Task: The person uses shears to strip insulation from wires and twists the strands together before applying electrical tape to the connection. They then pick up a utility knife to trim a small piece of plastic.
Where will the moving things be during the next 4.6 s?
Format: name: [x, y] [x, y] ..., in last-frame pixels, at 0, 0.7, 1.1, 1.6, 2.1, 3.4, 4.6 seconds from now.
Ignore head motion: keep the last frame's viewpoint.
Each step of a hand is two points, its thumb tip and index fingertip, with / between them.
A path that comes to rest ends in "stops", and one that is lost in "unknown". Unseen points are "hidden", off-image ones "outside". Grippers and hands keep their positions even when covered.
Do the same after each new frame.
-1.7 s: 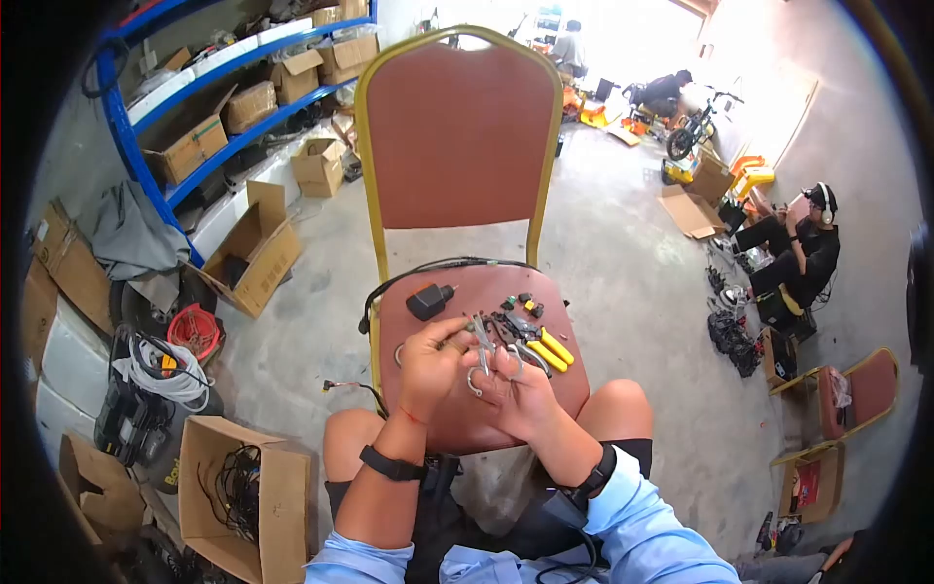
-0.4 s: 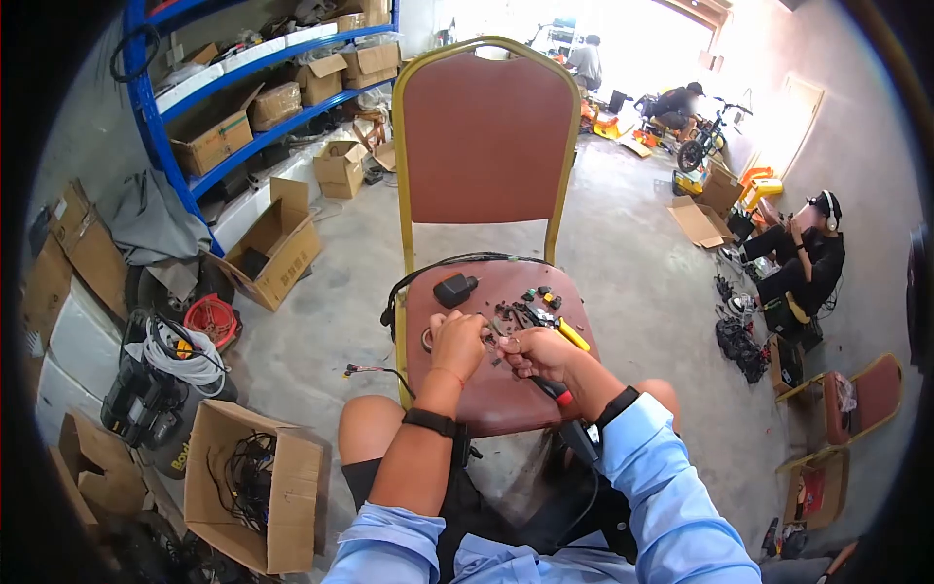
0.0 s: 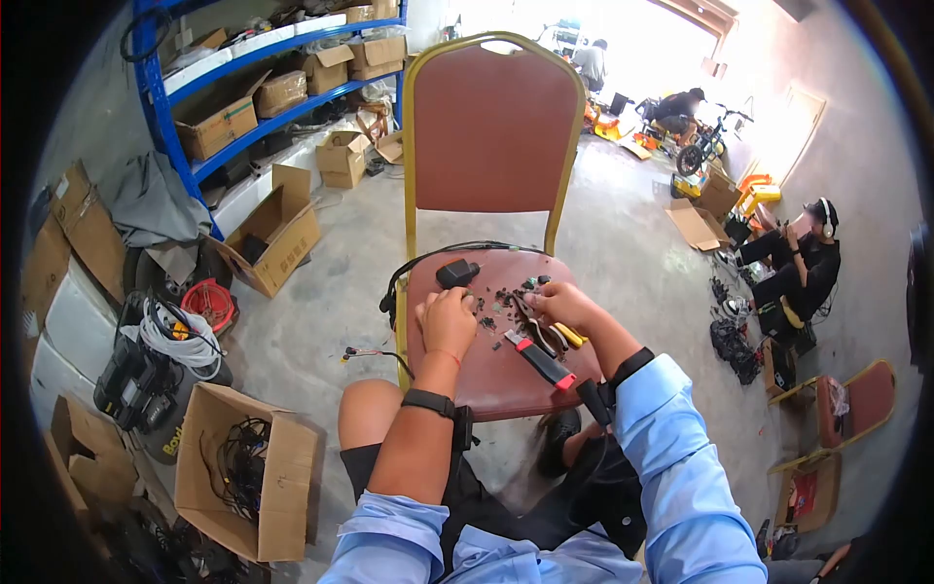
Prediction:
small metal scissors: [524, 298] [563, 141] [492, 67] [452, 119] [497, 171] [690, 250] [660, 264]
left hand: [468, 299]/[467, 296] [446, 290]/[441, 281] [457, 303]/[460, 296] [561, 368]/[596, 367] [540, 371]/[582, 371] [699, 392]/[695, 376] [657, 374]/[677, 376]
right hand: [527, 297]/[532, 305] [560, 150]/[567, 130] [478, 63]/[495, 51] [431, 117]/[437, 136] [475, 170]/[482, 183] [695, 239]/[675, 240] [665, 252]/[651, 256]

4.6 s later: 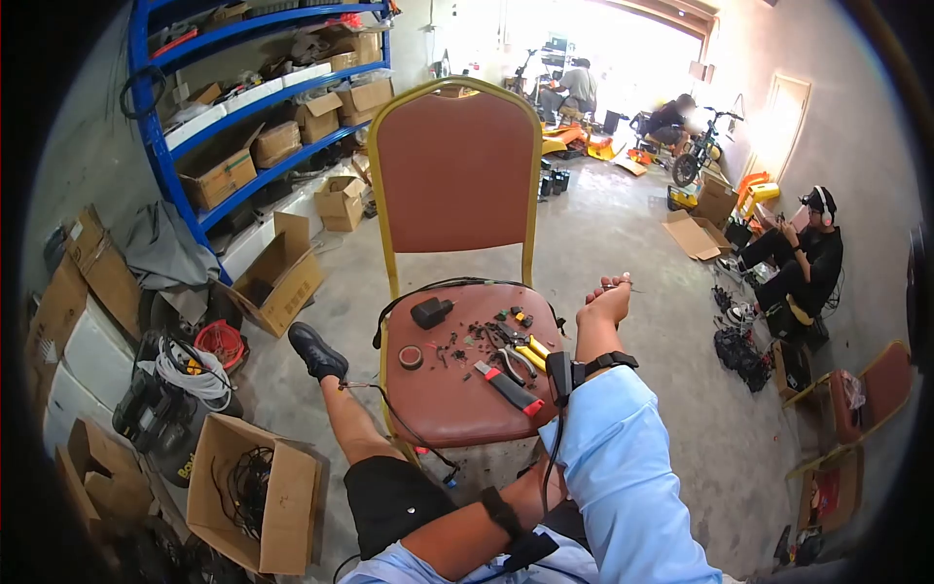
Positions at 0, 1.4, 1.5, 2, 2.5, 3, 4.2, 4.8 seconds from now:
small metal scissors: [625, 285] [607, 267] [604, 263] [584, 249] [611, 242] [636, 236] hidden hidden
left hand: [604, 398]/[632, 398] [553, 414]/[587, 411] [563, 425]/[595, 423] [520, 387]/[523, 375] outside/[694, 580] [586, 530]/[603, 517] [669, 395]/[668, 386] [639, 432]/[630, 422]
right hand: [629, 272]/[615, 277] [616, 257]/[598, 259] [617, 251]/[599, 250] [568, 246]/[573, 257] [567, 287]/[573, 279] [638, 227]/[622, 232] [505, 305]/[510, 302] [472, 335]/[477, 331]

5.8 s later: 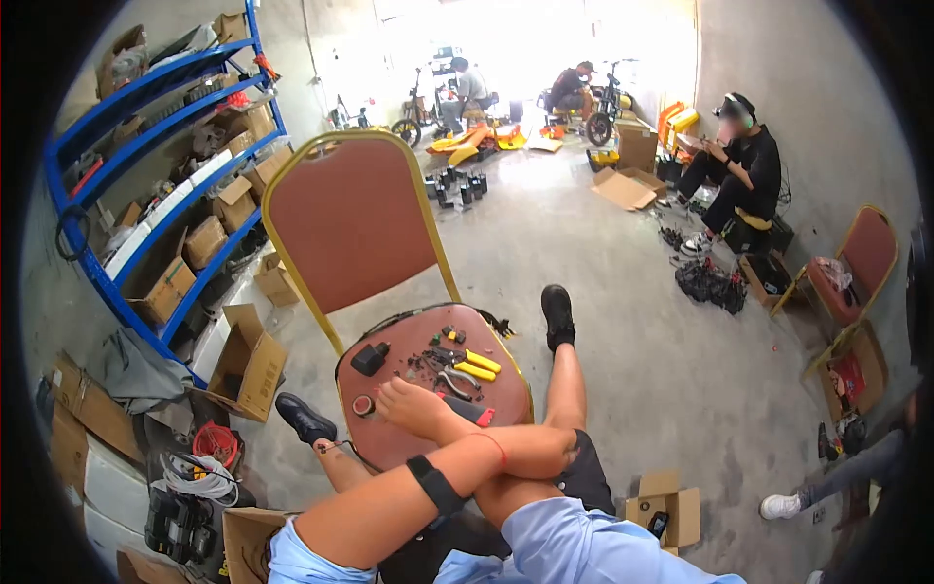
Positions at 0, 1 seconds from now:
left hand: [575, 461]/[560, 460] [352, 421]/[364, 432]
right hand: [392, 408]/[386, 397] [497, 424]/[510, 407]

